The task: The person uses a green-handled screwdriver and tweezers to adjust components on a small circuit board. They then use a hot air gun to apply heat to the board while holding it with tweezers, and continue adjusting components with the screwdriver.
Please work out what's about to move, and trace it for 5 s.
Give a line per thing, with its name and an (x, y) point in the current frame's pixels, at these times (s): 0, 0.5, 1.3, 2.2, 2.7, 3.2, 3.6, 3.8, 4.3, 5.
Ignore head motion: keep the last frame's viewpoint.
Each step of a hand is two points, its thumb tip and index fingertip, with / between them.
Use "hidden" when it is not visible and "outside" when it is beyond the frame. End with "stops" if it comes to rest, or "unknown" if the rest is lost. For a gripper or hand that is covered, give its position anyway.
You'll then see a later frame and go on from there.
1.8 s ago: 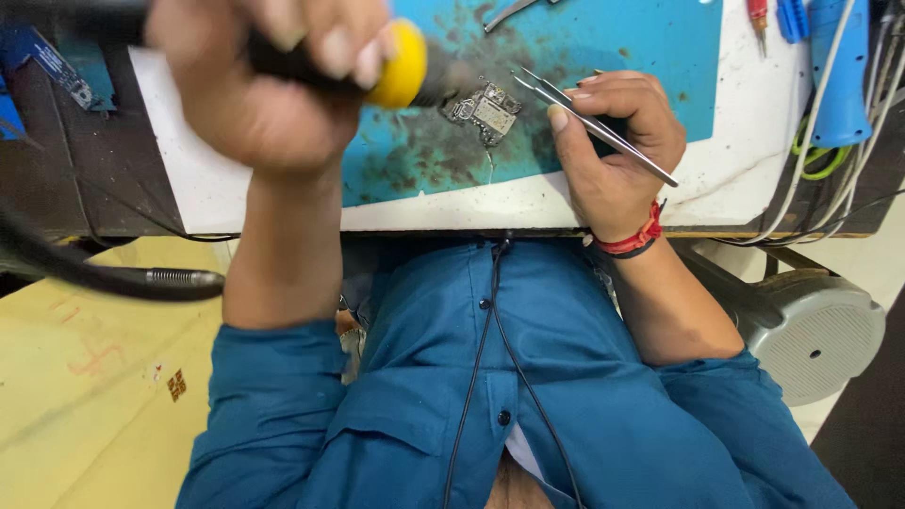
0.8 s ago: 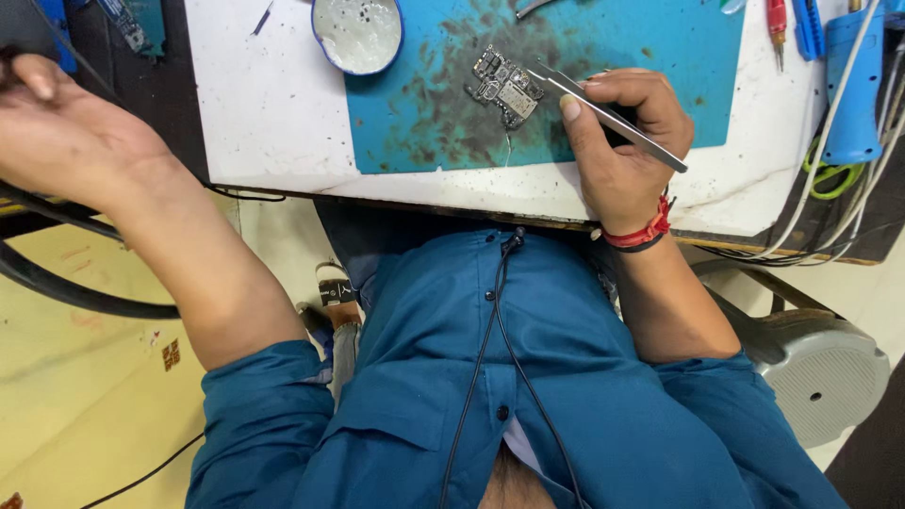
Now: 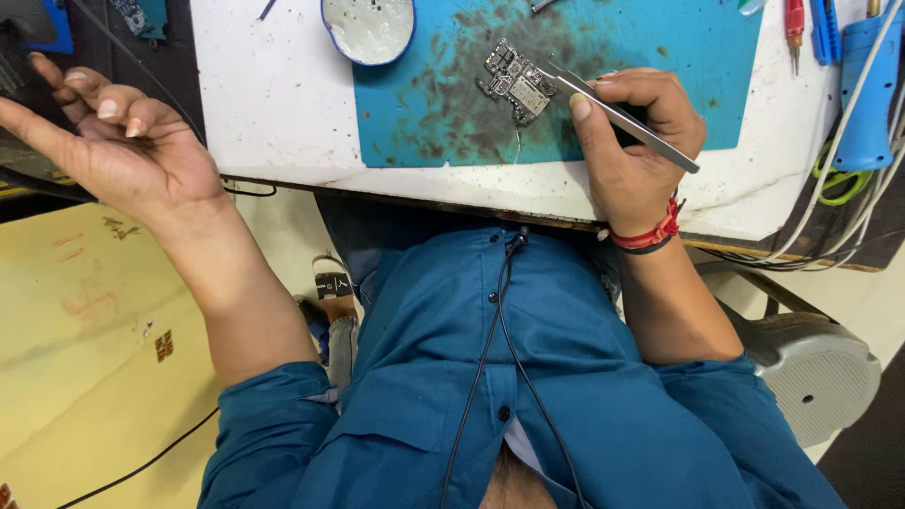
black and yellow hot air gun with hose: (28, 99) (90, 122) stops
metal tweezers: (622, 119) (623, 120) (528, 177) (428, 91) (433, 95) stops
left hand: outside/(51, 74) (34, 138)/(91, 121) (497, 159)/(519, 128) (469, 90)/(458, 72) (470, 87)/(460, 79) stops
right hand: (581, 100)/(603, 92) (581, 100)/(605, 90) (592, 175)/(613, 149) unknown

